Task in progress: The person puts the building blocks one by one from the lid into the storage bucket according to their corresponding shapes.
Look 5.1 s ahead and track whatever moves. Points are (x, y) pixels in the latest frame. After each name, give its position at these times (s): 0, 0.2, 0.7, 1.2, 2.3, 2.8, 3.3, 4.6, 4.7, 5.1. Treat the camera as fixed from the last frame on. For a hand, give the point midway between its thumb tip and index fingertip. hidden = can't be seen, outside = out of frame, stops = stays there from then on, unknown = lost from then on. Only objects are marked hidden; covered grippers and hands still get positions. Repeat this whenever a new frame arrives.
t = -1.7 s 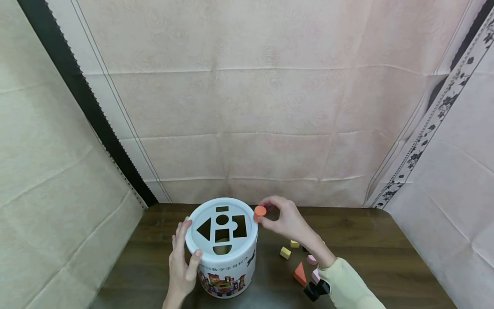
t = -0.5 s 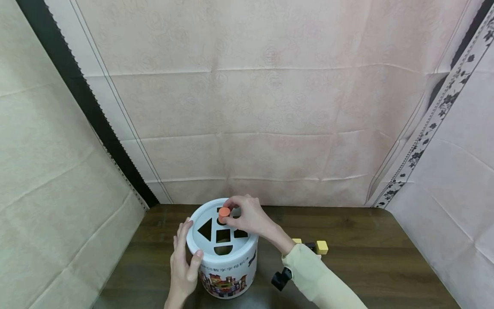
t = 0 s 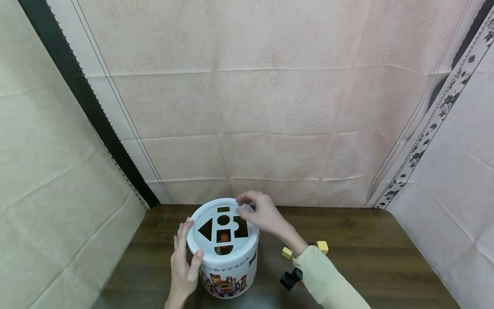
large yellow cube block: (323, 246) (323, 246) (323, 246) (323, 246) (323, 246) (323, 247) (322, 246) (313, 235) (311, 234) (304, 229)
right hand: (236, 207) (264, 201) (313, 222) (323, 236) (324, 245) (322, 247) (322, 247) (313, 235) (312, 234) (303, 228)

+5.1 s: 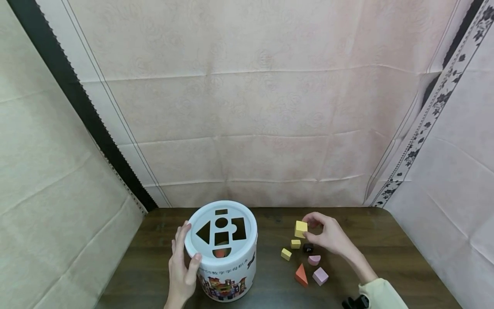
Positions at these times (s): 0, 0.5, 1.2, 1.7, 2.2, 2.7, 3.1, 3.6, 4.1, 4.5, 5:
large yellow cube block: (301, 229) (287, 223) (254, 224) (232, 228) (222, 233) hidden hidden hidden hidden hidden hidden
right hand: (302, 229) (288, 223) (254, 223) (233, 229) (223, 233) (246, 225) (290, 229) (317, 252) (321, 265) (321, 270) (319, 273)

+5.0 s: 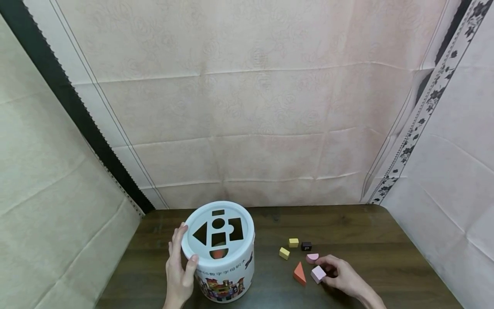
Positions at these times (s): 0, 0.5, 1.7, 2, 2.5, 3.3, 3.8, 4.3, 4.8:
pink cube block: (318, 274) (317, 275) (299, 245) (291, 238) (281, 234) (256, 226) (238, 228) (220, 234) hidden
right hand: (317, 272) (317, 273) (300, 245) (293, 237) (283, 233) (257, 226) (239, 228) (221, 235) (239, 226)

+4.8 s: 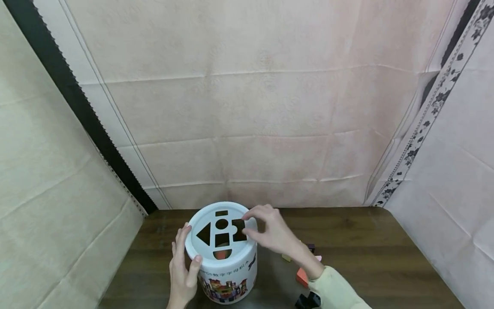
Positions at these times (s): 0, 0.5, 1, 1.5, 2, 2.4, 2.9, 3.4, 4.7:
pink semicircle block: (319, 257) (319, 257) (319, 257) (319, 257) (316, 261) (316, 260) (316, 260) (314, 255) (292, 235)
right hand: (242, 227) (300, 231) (315, 248) (315, 254) (314, 257) (314, 258) (313, 260) (310, 255) (290, 234)

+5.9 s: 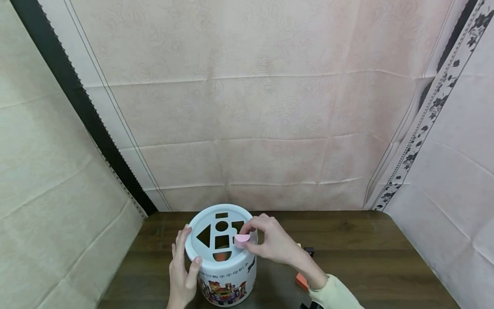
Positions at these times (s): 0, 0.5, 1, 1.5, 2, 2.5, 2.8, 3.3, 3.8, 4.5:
pink semicircle block: (242, 240) (225, 249) hidden hidden hidden hidden hidden hidden hidden hidden
right hand: (240, 241) (222, 250) (220, 252) (263, 232) (299, 238) (311, 242) (311, 244) (310, 248) (309, 251) (305, 243)

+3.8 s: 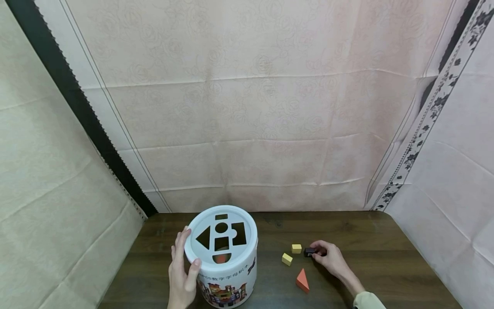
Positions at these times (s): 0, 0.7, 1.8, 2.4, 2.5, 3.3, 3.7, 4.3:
black letter block: (309, 252) (306, 245) (281, 222) (262, 209) (258, 208) (228, 211) (221, 213) hidden
right hand: (310, 252) (306, 244) (282, 221) (264, 208) (260, 208) (230, 209) (223, 211) (245, 208)

